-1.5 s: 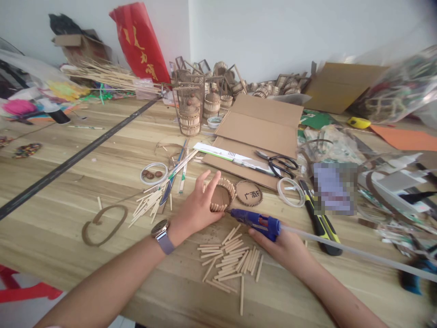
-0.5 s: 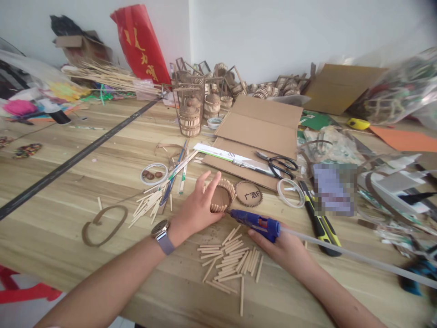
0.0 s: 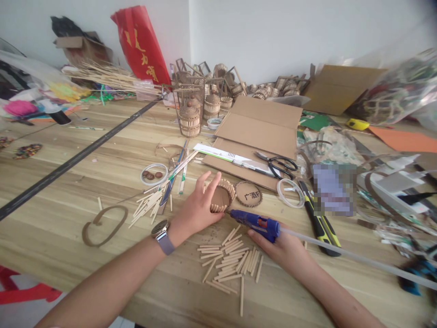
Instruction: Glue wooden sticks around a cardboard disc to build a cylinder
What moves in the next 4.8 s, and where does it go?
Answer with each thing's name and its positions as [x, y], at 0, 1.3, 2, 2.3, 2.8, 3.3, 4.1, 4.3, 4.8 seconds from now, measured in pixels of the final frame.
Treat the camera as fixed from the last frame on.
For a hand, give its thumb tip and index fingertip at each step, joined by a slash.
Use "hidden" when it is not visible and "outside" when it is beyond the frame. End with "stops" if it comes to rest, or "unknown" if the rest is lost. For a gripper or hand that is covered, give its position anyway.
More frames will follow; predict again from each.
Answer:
blue hot glue gun: [261, 224] [279, 205] stops
short wooden stick: hidden hidden hidden hidden [237, 217] [231, 213] [228, 212] stops
right hand: [251, 229]/[249, 230] [234, 236]/[233, 244] [236, 235]/[234, 243] [237, 233]/[233, 241] [240, 221]/[236, 223] [235, 214]/[230, 216] [230, 213]/[226, 217] stops

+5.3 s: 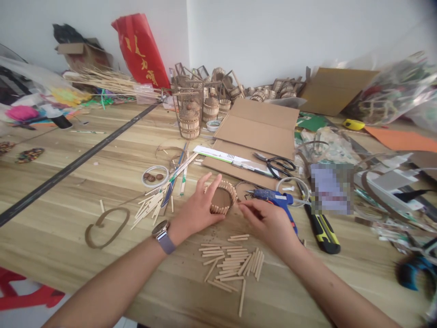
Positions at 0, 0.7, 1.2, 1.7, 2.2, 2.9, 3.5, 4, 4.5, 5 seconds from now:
cardboard ring lined with wooden sticks: [222, 197] [221, 197] [221, 197] [222, 196] [221, 196] [221, 196] [222, 196] [221, 196] [221, 196] [230, 206]
blue hot glue gun: [279, 200] [278, 203] [278, 212] [265, 222] [261, 222] [261, 223] [261, 224] [261, 223] [290, 201] [282, 202]
left hand: [221, 215]/[221, 175] [221, 213]/[219, 175] [220, 212]/[218, 175] [221, 211]/[218, 174] [221, 211]/[218, 174] [221, 212]/[219, 174] [221, 211]/[218, 174] [221, 211]/[218, 174] [220, 211]/[216, 173] [225, 226]/[230, 184]
right hand: [242, 206]/[237, 210] [272, 211]/[286, 222] [266, 218]/[263, 220] [254, 229]/[248, 224] [252, 228]/[250, 229] [251, 228]/[249, 229] [251, 228]/[250, 230] [250, 228]/[251, 230] [283, 202]/[276, 211] [277, 212]/[283, 222]

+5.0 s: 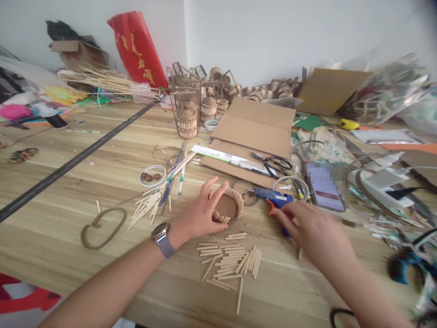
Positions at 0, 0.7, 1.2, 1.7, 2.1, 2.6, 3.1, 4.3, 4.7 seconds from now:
blue hot glue gun: [279, 200] [277, 205] [277, 205] [277, 205] [277, 205] [277, 205] [277, 205] [282, 223] [270, 227]
short wooden stick: hidden [236, 239] [231, 223] [231, 221] [231, 220] [230, 219] hidden hidden hidden
right hand: [273, 210]/[280, 220] [244, 236]/[238, 244] [237, 217]/[235, 220] [233, 217]/[231, 218] [233, 216]/[232, 217] [233, 216]/[232, 218] [255, 203]/[254, 199] [269, 232]/[269, 236] [260, 236]/[254, 235]

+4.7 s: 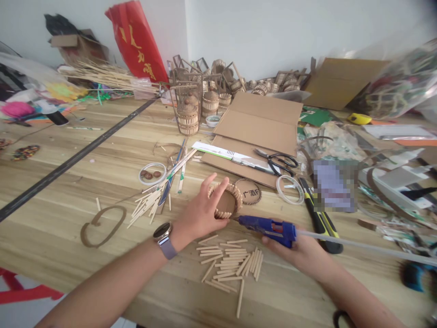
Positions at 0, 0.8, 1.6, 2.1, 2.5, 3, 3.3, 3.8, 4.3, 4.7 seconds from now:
blue hot glue gun: [273, 229] [269, 231] [269, 231] [293, 204] [282, 204] stops
short wooden stick: hidden hidden hidden hidden hidden hidden [238, 235] [246, 219] [243, 209] [235, 216]
right hand: [262, 237]/[257, 236] [260, 237]/[256, 234] [258, 236]/[258, 239] [284, 202]/[282, 217] [292, 206]/[293, 209] [243, 241]/[230, 233] [249, 235]/[236, 232] [256, 226]/[248, 226] [246, 210]/[241, 212] [238, 211]/[234, 216]

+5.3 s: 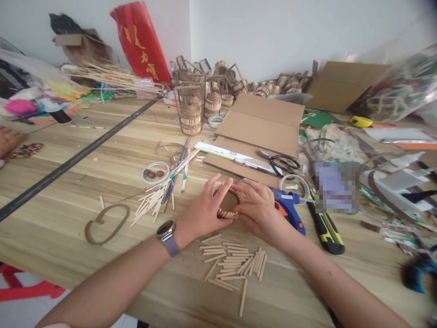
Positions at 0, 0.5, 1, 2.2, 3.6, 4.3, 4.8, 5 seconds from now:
blue hot glue gun: [286, 203] [286, 203] [286, 203] [295, 200] [272, 231] [272, 231] [294, 224] [296, 206]
right hand: [237, 210]/[234, 215] [237, 209]/[233, 214] [236, 210]/[233, 214] [286, 207]/[295, 217] [259, 236]/[255, 228] [259, 236]/[256, 231] [270, 226]/[268, 222] [285, 205]/[282, 217]

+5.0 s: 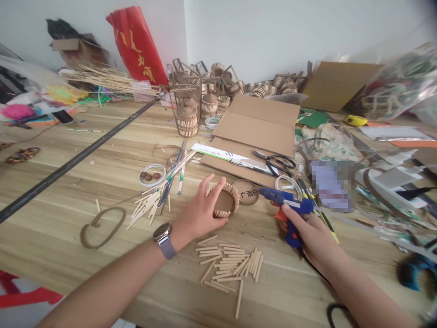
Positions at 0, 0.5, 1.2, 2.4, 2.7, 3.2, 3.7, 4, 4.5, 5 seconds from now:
right hand: [281, 205]/[278, 217] [268, 222]/[267, 227] [200, 249]/[201, 249] [199, 254]/[197, 252] [197, 250]/[198, 251] [209, 247]/[211, 253] [237, 209]/[235, 214] [231, 211]/[232, 215] stops

